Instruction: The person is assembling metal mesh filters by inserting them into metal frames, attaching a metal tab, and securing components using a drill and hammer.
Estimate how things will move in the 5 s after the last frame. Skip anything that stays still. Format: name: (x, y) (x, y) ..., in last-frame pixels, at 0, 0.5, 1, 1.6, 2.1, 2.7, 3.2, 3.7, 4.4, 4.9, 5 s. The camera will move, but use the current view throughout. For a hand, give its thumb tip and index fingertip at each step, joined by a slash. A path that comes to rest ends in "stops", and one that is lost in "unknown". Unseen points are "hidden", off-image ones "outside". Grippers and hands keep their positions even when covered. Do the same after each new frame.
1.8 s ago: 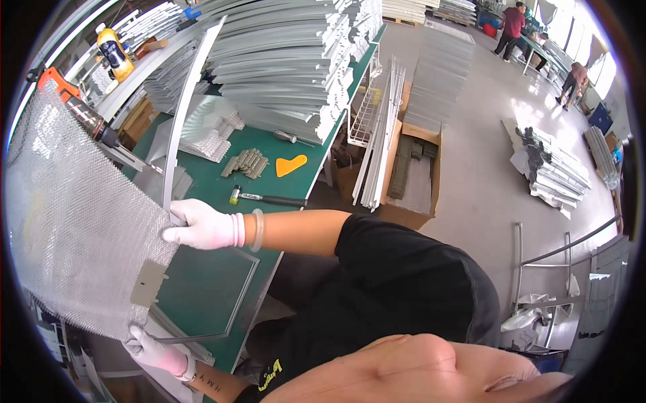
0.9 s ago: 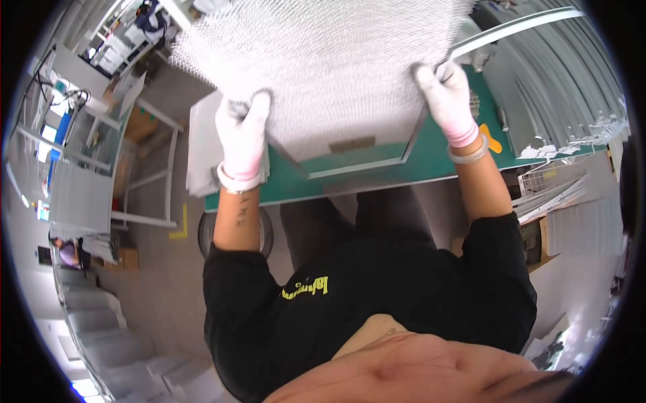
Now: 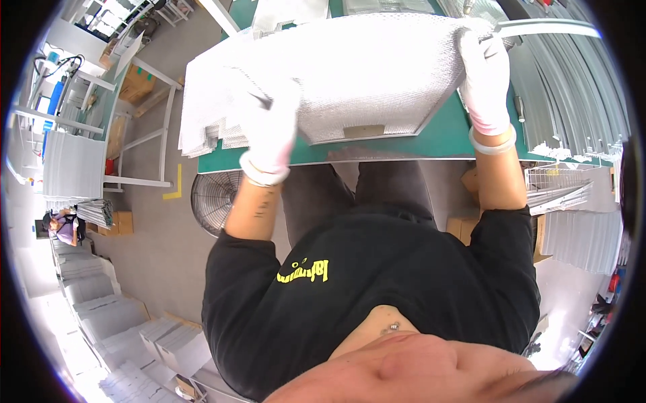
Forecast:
metal mesh panel with tab: (358, 81) (363, 71) (380, 155) (392, 177) (387, 153) (382, 202) (382, 205) (371, 75) (363, 67) (354, 74) (350, 76)
aluminium filter frame: (358, 86) (363, 74) (380, 155) (392, 177) (387, 153) (382, 202) (382, 205) (371, 75) (363, 67) (354, 72) (349, 73)
left hand: (300, 90)/(272, 68) (324, 120)/(288, 101) (272, 216)/(321, 183) (301, 202)/(342, 165) (286, 203)/(308, 186) (309, 148)/(322, 133) (381, 138)/(386, 128) (259, 99)/(260, 87) (280, 89)/(274, 76) (289, 64)/(282, 49) (292, 66)/(278, 49)
right hand: (458, 36)/(459, 42) (460, 42)/(462, 26) (503, 142)/(491, 136) (492, 173)/(485, 155) (495, 148)/(489, 148) (480, 226)/(488, 208) (476, 228)/(483, 211) (461, 51)/(452, 46) (454, 42)/(463, 0) (432, 35)/(380, 16) (414, 31)/(366, 11)

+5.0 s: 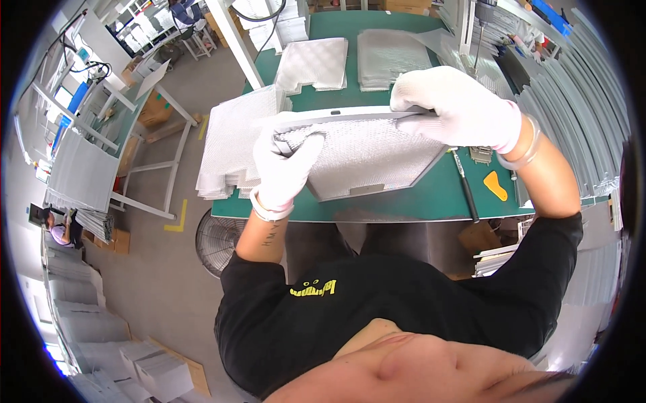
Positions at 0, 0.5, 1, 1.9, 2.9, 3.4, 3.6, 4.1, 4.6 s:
metal mesh panel with tab: (365, 153) (358, 155) (357, 152) (350, 128) (374, 129) (379, 122) (378, 119) stops
aluminium filter frame: (365, 151) (357, 152) (357, 150) (350, 125) (374, 127) (379, 122) (378, 119) stops
hammer with yellow-green tip: (463, 179) (463, 179) (463, 179) (483, 177) (480, 176) (466, 174) stops
orange drill with grey screw feeder: (476, 20) (476, 20) (476, 20) (476, 20) (476, 20) (479, 48) (479, 62) (477, 61) (473, 59)
left hand: (318, 138)/(308, 122) (308, 123)/(276, 105) (291, 117)/(278, 101) (447, 151)/(464, 148) (465, 147)/(452, 142) (465, 137)/(453, 141) (464, 134)/(452, 136) (467, 133)/(465, 126) (467, 136)/(462, 132)
right hand: (421, 117)/(384, 98) (403, 121)/(368, 105) (404, 119)/(368, 100) (483, 192)/(483, 173) (477, 193)/(483, 170) unknown

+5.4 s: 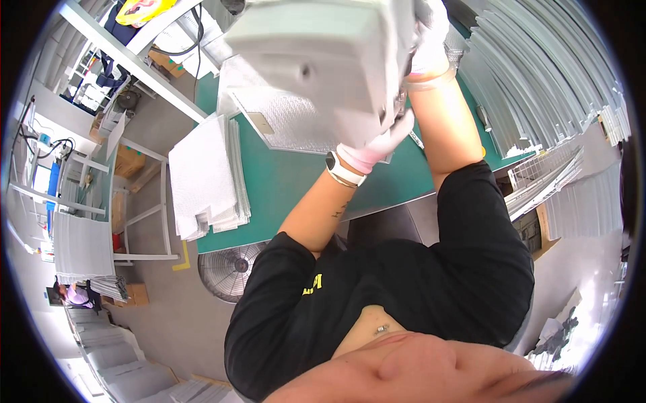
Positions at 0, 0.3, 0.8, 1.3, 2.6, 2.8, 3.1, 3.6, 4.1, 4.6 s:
metal mesh panel with tab: (298, 126) (307, 148) (340, 194) (353, 181) (417, 238) (412, 234) (407, 231) (341, 205) (332, 203) (332, 203)
aluminium filter frame: (298, 126) (307, 148) (340, 194) (353, 181) (430, 230) (457, 236) (414, 218) (341, 205) (332, 203) (332, 203)
orange drill with grey screw feeder: (348, 55) (382, 35) (353, 53) (376, 45) (379, 126) (415, 123) (392, 88) (432, 11) (393, 3) (393, 3)
left hand: (407, 112)/(398, 111) (382, 190)/(373, 189) (306, 181)/(281, 159) (323, 134)/(312, 135) (400, 227)/(401, 205) (404, 233)/(406, 202) (400, 216)/(394, 196) (324, 152)/(314, 127) (252, 283)/(243, 280) (227, 277)/(211, 275)

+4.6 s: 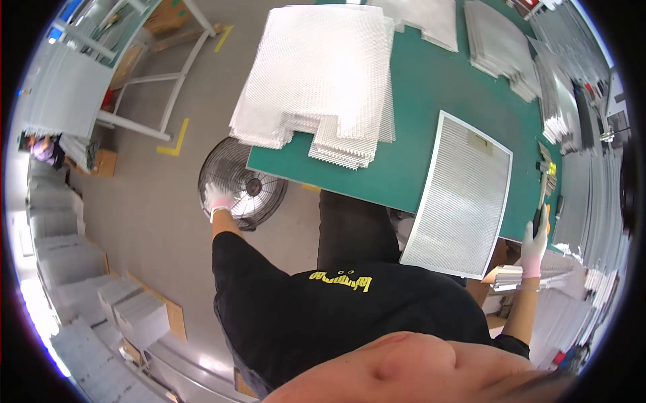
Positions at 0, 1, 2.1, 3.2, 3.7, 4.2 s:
metal mesh panel with tab: (461, 196) (461, 196) (467, 199) (559, 184) (525, 180) (522, 170)
aluminium filter frame: (461, 196) (461, 196) (467, 199) (559, 184) (527, 178) (523, 168)
hammer with yellow-green tip: (542, 196) (464, 144) (529, 164) (534, 206) (548, 252) (541, 241)
left hand: (229, 193)/(209, 182) (353, 231)/(358, 222) (397, 234)/(399, 219) (561, 190)/(569, 183) (555, 194)/(557, 182) (546, 201)/(553, 185)
right hand: (533, 223)/(545, 204) (473, 174)/(476, 144) (518, 187)/(527, 163) (520, 218)/(530, 202) (530, 257)/(547, 250) (517, 258)/(540, 242)

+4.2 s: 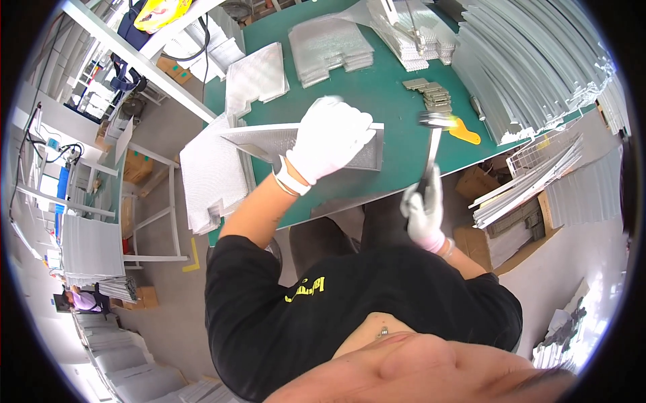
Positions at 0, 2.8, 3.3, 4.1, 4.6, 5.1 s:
hammer with yellow-green tip: (430, 163) (412, 140) stops
notched mesh sheet: hidden (215, 173) (206, 164) (336, 160) (419, 92) (361, 125)
notched mesh sheet: hidden hidden (199, 191) (212, 174) (263, 140) (337, 151)
left hand: (369, 140)/(363, 124) (241, 193)/(232, 189) (239, 206)/(246, 199) (256, 197)/(232, 190) (321, 191)/(317, 184) (315, 158)/(334, 151)

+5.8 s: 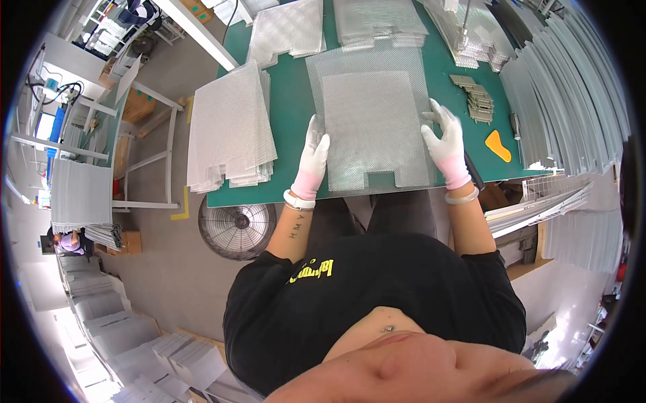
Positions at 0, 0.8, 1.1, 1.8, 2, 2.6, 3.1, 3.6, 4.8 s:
notched mesh sheet: (370, 119) (371, 129) (372, 129) (372, 123) (374, 127) (375, 130) (374, 132) (375, 131) (373, 117)
notched mesh sheet: (368, 111) (238, 122) (229, 128) stops
left hand: (329, 135)/(315, 117) (196, 159)/(187, 142) (190, 154)/(168, 134) (348, 174)/(330, 148) (347, 174)/(332, 150) (346, 175)/(334, 154) (345, 175)/(333, 155) (346, 176)/(333, 155) (341, 173)/(318, 141)
right hand: (429, 126)/(434, 99) (403, 149)/(403, 112) (413, 165)/(427, 132) (421, 159)/(437, 128) (424, 160)/(437, 130) (419, 164)/(429, 139) (419, 165)/(426, 142) (419, 164)/(424, 144) (409, 0)/outside

